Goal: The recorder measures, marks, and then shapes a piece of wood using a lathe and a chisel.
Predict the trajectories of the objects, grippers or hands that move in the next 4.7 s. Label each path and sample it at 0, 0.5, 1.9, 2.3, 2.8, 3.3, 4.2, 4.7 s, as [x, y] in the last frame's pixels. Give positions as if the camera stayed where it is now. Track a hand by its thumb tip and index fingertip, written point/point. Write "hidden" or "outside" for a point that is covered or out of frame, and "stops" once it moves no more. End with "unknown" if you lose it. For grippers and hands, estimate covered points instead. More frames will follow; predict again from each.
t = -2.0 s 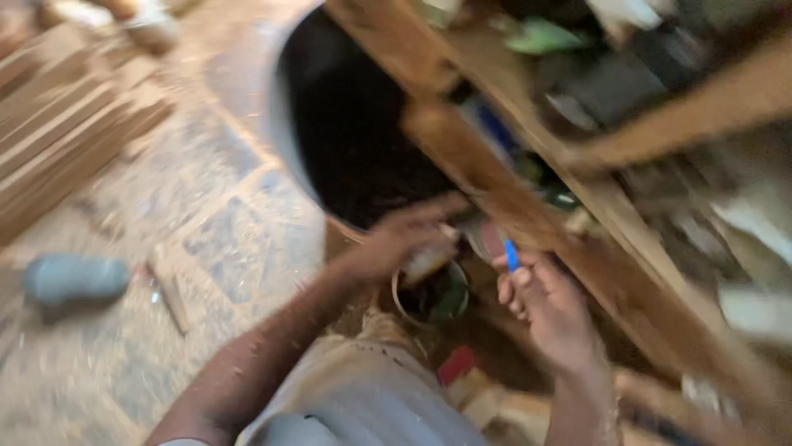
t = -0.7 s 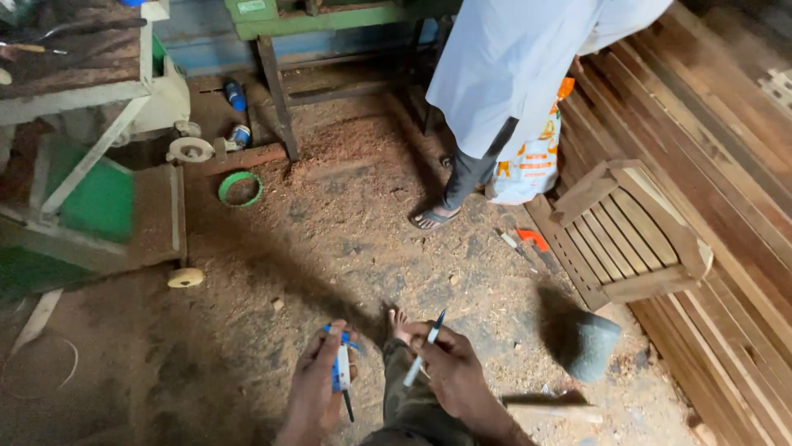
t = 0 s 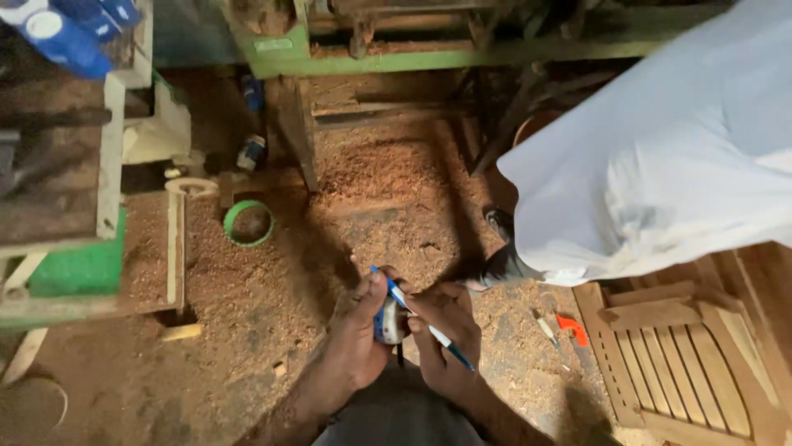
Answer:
blue and white tape measure: [389, 321] [381, 72] outside outside outside outside outside outside
white pen with blue cap: [423, 320] [433, 9] outside outside outside outside outside outside
left hand: [376, 279]/[393, 279] [376, 32]/[402, 53] outside outside outside outside outside outside
right hand: [410, 320]/[404, 297] [426, 5]/outside outside outside outside outside outside outside

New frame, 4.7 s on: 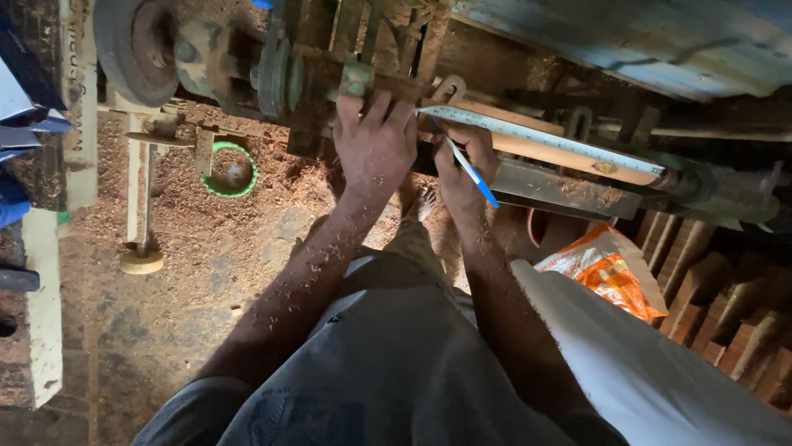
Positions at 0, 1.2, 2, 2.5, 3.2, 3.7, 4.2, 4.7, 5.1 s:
blue and white tape measure: [422, 111] [421, 110] [423, 110] [373, 121] [417, 135] [412, 142] [421, 141] [419, 142] [434, 138]
white pen with blue cap: [468, 167] [482, 159] [475, 158] [469, 324] [561, 305] [665, 282] [698, 228] [692, 227] [678, 226]
left hand: [410, 114]/[405, 103] [409, 113]/[405, 106] [408, 113]/[404, 111] [372, 125]/[357, 129] [424, 121]/[422, 121] [417, 133]/[417, 130] [428, 136]/[426, 136] [431, 137]/[426, 132] [423, 138]/[419, 136]
right hand: [442, 137]/[450, 129] [446, 137]/[453, 131] [451, 138]/[454, 142] [465, 309]/[466, 306] [485, 328]/[482, 319] [666, 251]/[662, 237] [702, 202]/[710, 190] [683, 202]/[697, 199] [665, 202]/[681, 195]

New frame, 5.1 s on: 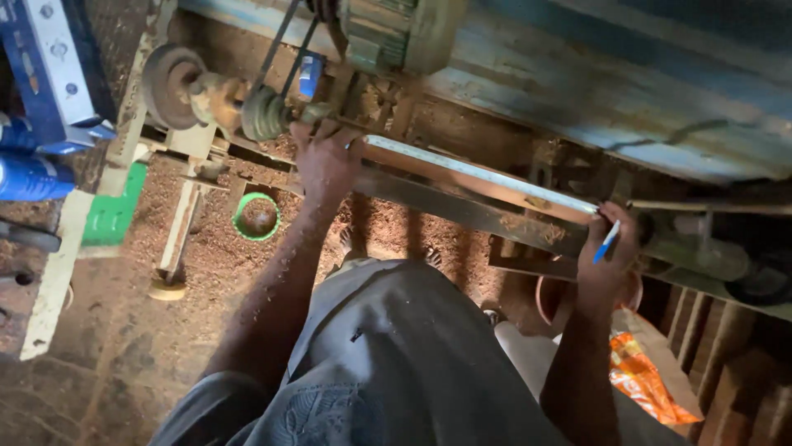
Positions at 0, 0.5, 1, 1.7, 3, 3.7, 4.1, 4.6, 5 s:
white pen with blue cap: [608, 240] [610, 236] [620, 232] [621, 225] [524, 237] [517, 219] stops
right hand: [593, 217]/[606, 209] [596, 214]/[608, 207] [598, 209]/[610, 201] [598, 208]/[616, 198] [512, 213]/[518, 201] [498, 195]/[506, 185] stops

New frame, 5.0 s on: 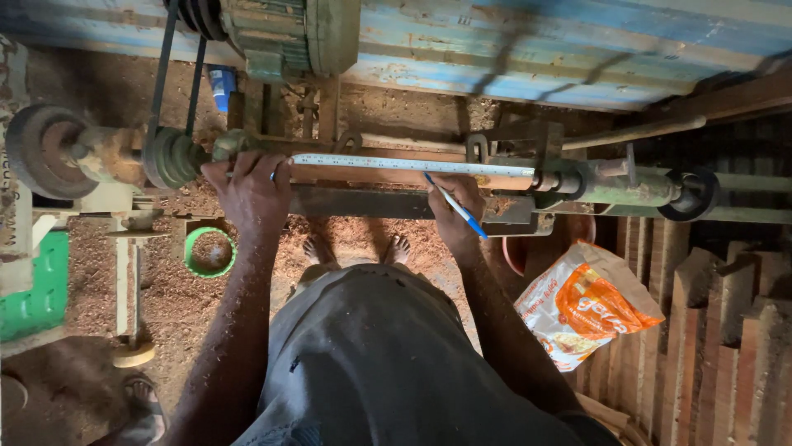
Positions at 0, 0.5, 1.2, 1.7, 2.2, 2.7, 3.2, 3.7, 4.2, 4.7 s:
blue and white tape measure: [283, 165] [284, 164] [284, 165] [282, 166] [290, 164] [287, 164] [286, 165] [335, 254] [355, 168] [355, 164]
white pen with blue cap: [457, 207] [459, 198] [534, 193] [543, 193] [450, 153] [449, 159] [447, 164] [467, 274] [489, 183] [499, 182]
left hand: [283, 162]/[277, 162] [285, 161]/[278, 162] [281, 162]/[276, 161] [280, 165]/[277, 160] [280, 162]/[279, 161] [279, 168]/[274, 162] [277, 166]/[275, 164] [330, 249]/[327, 250] [351, 167]/[350, 160] [349, 171]/[347, 163]
right hand: [430, 187]/[434, 178] [433, 180]/[436, 172] [528, 172]/[521, 160] [534, 171]/[530, 162] [423, 161]/[420, 153] [421, 164]/[422, 156] [417, 163]/[422, 158] [448, 249]/[449, 244] [477, 173]/[474, 168] [480, 165]/[479, 161]

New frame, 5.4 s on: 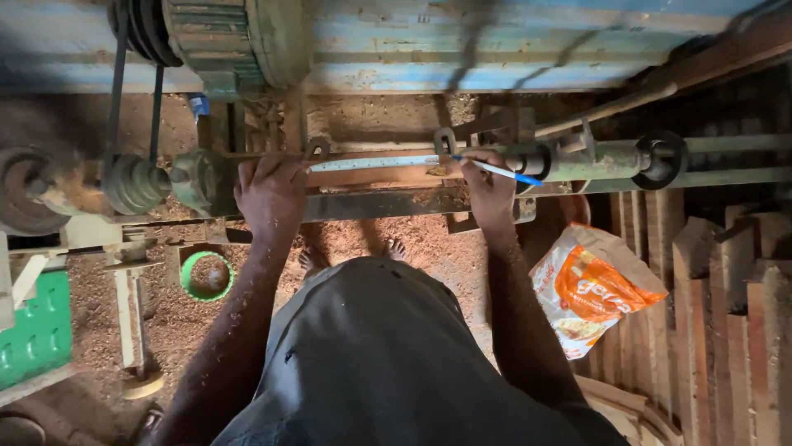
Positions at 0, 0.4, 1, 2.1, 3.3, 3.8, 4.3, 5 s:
white pen with blue cap: [500, 171] [493, 169] [494, 169] [469, 187] [487, 150] [490, 146] [424, 191] [365, 183]
left hand: [303, 172]/[300, 169] [301, 176]/[297, 170] [301, 176]/[297, 167] [296, 175]/[297, 168] [303, 171]/[299, 166] [297, 170]/[299, 164] [291, 174]/[296, 158] [301, 177]/[285, 157]
right hand: [465, 164]/[468, 156] [458, 164]/[457, 156] [457, 164]/[457, 157] [449, 167]/[445, 150] [453, 157]/[453, 153] [452, 152]/[454, 157] [387, 187]/[389, 178] [332, 181]/[335, 171]

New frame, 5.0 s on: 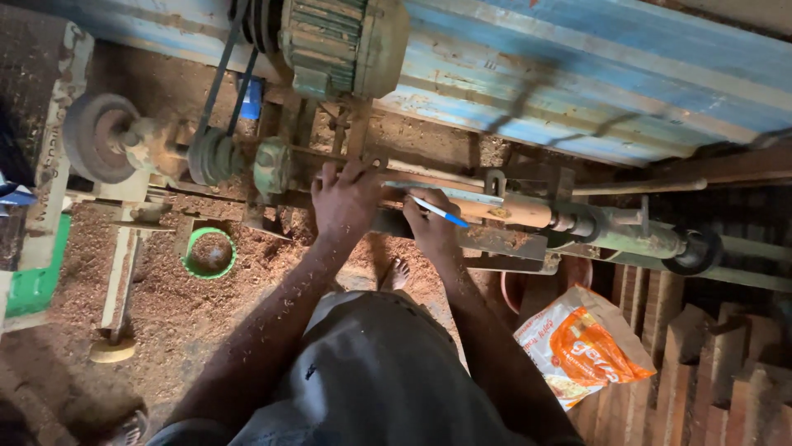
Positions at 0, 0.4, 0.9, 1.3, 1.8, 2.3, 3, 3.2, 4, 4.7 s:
blue and white tape measure: [385, 185] [385, 183] [383, 185] [306, 201] [215, 282] hidden hidden hidden hidden hidden
white pen with blue cap: [438, 211] [436, 212] [419, 276] [543, 290] [401, 296] [375, 275] [416, 247] [409, 242] [390, 223] [392, 222]
left hand: [382, 192]/[373, 170] [373, 191]/[373, 179] [372, 190]/[370, 178] [303, 196]/[306, 194] [235, 276]/[216, 268] outside [134, 106]/[120, 75] [147, 82]/[108, 73] [78, 130]/[32, 117] [100, 96]/[83, 98]
right hand: [409, 202]/[411, 193] [408, 199]/[412, 190] [401, 246]/[395, 233] [550, 274]/[577, 273] [391, 282]/[384, 260] [372, 286]/[376, 258] [414, 258]/[426, 237] [410, 257]/[419, 238] [389, 236]/[395, 224] [392, 233]/[397, 220]

